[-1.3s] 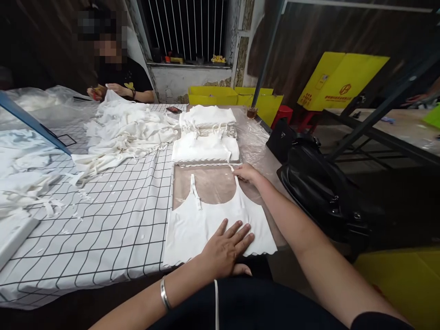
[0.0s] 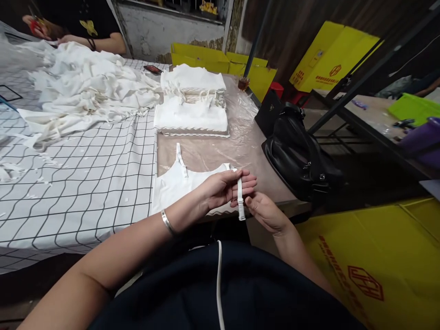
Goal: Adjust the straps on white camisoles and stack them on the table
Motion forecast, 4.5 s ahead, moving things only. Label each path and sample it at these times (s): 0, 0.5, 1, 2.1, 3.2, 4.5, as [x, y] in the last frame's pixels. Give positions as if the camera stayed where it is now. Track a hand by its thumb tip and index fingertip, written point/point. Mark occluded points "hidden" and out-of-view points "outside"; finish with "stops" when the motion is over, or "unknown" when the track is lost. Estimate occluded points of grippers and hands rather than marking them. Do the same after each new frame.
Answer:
left hand: [241, 173]/[248, 174] [228, 177]/[222, 177] [224, 182]/[220, 184] [224, 184]/[220, 188] [232, 213]/[234, 193] [150, 181]/[141, 181]
right hand: [246, 196]/[235, 195] [245, 174]/[241, 174] [237, 162]/[239, 159] [221, 179]/[227, 176] [229, 153]/[229, 147] [253, 168]/[259, 169]

